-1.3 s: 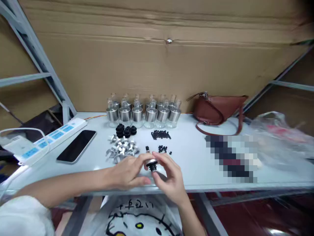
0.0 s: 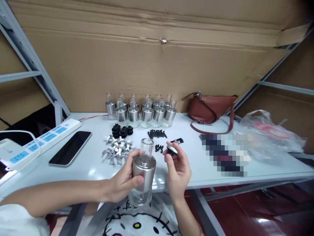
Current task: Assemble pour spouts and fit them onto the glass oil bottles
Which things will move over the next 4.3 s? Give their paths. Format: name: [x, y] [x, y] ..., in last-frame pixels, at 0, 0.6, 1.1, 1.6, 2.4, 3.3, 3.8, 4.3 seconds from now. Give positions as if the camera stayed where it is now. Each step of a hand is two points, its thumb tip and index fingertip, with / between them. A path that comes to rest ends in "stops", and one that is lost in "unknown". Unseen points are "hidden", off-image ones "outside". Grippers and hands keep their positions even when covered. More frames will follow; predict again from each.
glass oil bottle with steel sleeve: [144, 172] [142, 173] [143, 176] [144, 178] [121, 127] [108, 115] stops
assembled silver and black pour spout: [172, 149] [155, 132] [151, 136] [149, 139] [108, 89] [104, 98] stops
left hand: [142, 179]/[144, 154] [146, 186]/[142, 152] [147, 189]/[144, 154] [147, 193]/[144, 156] [127, 140]/[112, 114] [112, 117]/[104, 108] [126, 137]/[130, 139] [131, 146]/[130, 147]
right hand: [168, 155]/[172, 145] [149, 149]/[159, 125] [145, 150]/[147, 135] [144, 155]/[146, 138] [187, 151]/[188, 142] [166, 153]/[167, 149] [165, 153]/[163, 153] [165, 154]/[162, 153]

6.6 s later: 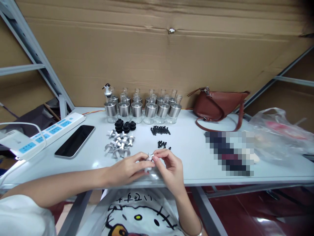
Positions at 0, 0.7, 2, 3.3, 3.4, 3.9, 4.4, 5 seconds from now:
silver spout body: [150, 159] [152, 161] [151, 162] [152, 164] [152, 164] [153, 165] [153, 165] [158, 154]
small black spout cap: [170, 148] hidden [157, 157] [158, 159] [158, 159] [159, 161] [159, 162] [163, 148]
left hand: [146, 172]/[155, 168] [148, 175]/[155, 167] [147, 172]/[153, 169] [147, 177]/[156, 170] [147, 177]/[155, 170] [148, 175]/[156, 172] [149, 176]/[154, 174] [119, 120]/[121, 119]
right hand: [154, 158]/[155, 162] [169, 147]/[168, 148] [161, 158]/[154, 151] [158, 155]/[144, 166] [158, 156]/[146, 167] [159, 161]/[153, 168] [159, 163]/[153, 169] [164, 150]/[163, 154]

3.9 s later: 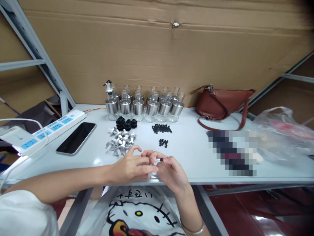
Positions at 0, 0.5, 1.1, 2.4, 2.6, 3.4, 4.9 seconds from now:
silver spout body: [155, 163] [155, 163] [159, 152] [161, 148] [160, 151] [156, 156] [152, 159]
small black spout cap: [161, 159] [161, 161] [165, 146] [171, 151] [170, 154] [167, 158] [162, 163]
left hand: [150, 173]/[157, 170] [150, 174]/[156, 172] [120, 117]/[122, 117] [143, 153]/[140, 150] [142, 151]/[138, 149] [145, 163]/[145, 157] [143, 163]/[145, 158]
right hand: [161, 159]/[155, 166] [161, 161]/[155, 167] [166, 148]/[165, 152] [170, 149]/[166, 145] [169, 153]/[165, 149] [167, 158]/[163, 154] [162, 164]/[158, 156]

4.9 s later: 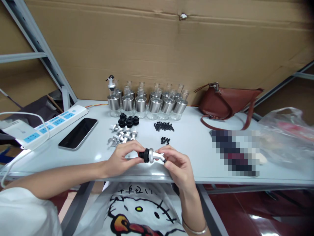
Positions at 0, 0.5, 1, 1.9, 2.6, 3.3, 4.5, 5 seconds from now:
silver spout body: [154, 156] [152, 156] [149, 157] [147, 163] [149, 173] [149, 181] [149, 180] [149, 175]
small black spout cap: [164, 161] [162, 162] [158, 162] [148, 174] [149, 184] hidden [149, 195] [150, 186]
black ribbed rubber stopper: [145, 155] [144, 155] [142, 156] [148, 154] [149, 164] [150, 171] [149, 171] [150, 167]
left hand: [145, 160]/[146, 155] [143, 159]/[145, 155] [143, 158]/[145, 157] [146, 165]/[147, 152] [147, 176]/[148, 161] [147, 187]/[148, 167] [147, 182]/[147, 171] [145, 173]/[148, 168]
right hand: [164, 162]/[160, 154] [161, 163]/[157, 155] [156, 164]/[153, 156] [148, 173]/[151, 169] [153, 173]/[153, 162] [155, 181]/[155, 170] [155, 180]/[154, 172] [155, 175]/[153, 166]

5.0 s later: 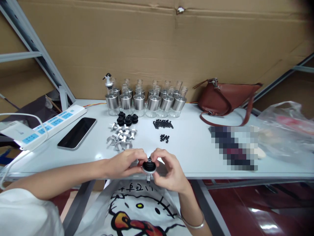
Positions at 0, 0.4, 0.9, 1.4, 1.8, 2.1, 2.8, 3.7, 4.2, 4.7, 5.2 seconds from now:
silver spout body: [149, 172] [149, 173] [148, 164] [150, 154] [145, 161] [147, 157] [151, 157] [151, 158] [149, 155] [149, 156] [148, 157]
small black spout cap: [149, 183] [149, 177] [150, 170] [158, 154] [151, 151] [152, 147] [153, 147] [155, 148] [151, 144] stops
black ribbed rubber stopper: [149, 165] [150, 166] [146, 165] [143, 165] [140, 164] [141, 160] [146, 161] [146, 161] [145, 160] [144, 162] [143, 164]
black spout lever: hidden hidden hidden hidden hidden [171, 125] [171, 125] [158, 141] [157, 145] [156, 148] [155, 150]
left hand: [144, 170]/[147, 166] [146, 174]/[148, 165] [145, 165]/[149, 161] [144, 161]/[153, 146] [146, 172]/[140, 159] [148, 168]/[151, 159] [148, 169]/[154, 161] [147, 167]/[152, 158] [147, 167]/[150, 158] [146, 170]/[149, 157] [143, 174]/[147, 156]
right hand: [154, 172]/[152, 163] [154, 175]/[152, 163] [148, 171]/[151, 164] [153, 156]/[148, 156] [157, 152]/[154, 155] [166, 138]/[171, 130] [164, 136]/[168, 132] [161, 144]/[160, 150] [160, 147]/[162, 157] [158, 148]/[160, 159] [157, 150]/[159, 162]

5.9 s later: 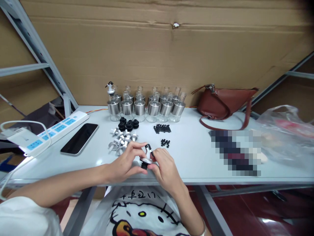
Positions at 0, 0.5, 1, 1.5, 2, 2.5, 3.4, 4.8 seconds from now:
silver spout body: [147, 158] [151, 157] [170, 147] [182, 144] [172, 144] [167, 127] [164, 134] [165, 141]
small black spout cap: [146, 146] [159, 143] [173, 139] [187, 135] [178, 126] [167, 113] [161, 122] [161, 132]
black ribbed rubber stopper: [144, 165] [148, 166] [166, 153] [176, 147] [169, 148] [166, 136] [163, 144] hidden
black spout lever: [151, 150] [154, 150] [176, 140] [188, 141] [178, 137] [174, 118] [170, 127] [171, 137]
glass oil bottle with steel sleeve: [127, 108] [127, 108] [127, 107] [129, 91] [155, 164] [156, 157] [156, 160] [158, 165]
left hand: [146, 172]/[146, 158] [149, 171]/[149, 159] [128, 96]/[127, 87] [133, 80]/[122, 71] [160, 149]/[160, 142] [164, 151]/[160, 128] [160, 157]/[165, 137] [157, 157]/[165, 143]
right hand: [149, 165]/[149, 166] [149, 160]/[150, 145] [172, 147]/[171, 142] [178, 150]/[179, 140] [170, 153]/[172, 140] [161, 148]/[167, 123] [161, 151]/[158, 137] [166, 153]/[159, 147]

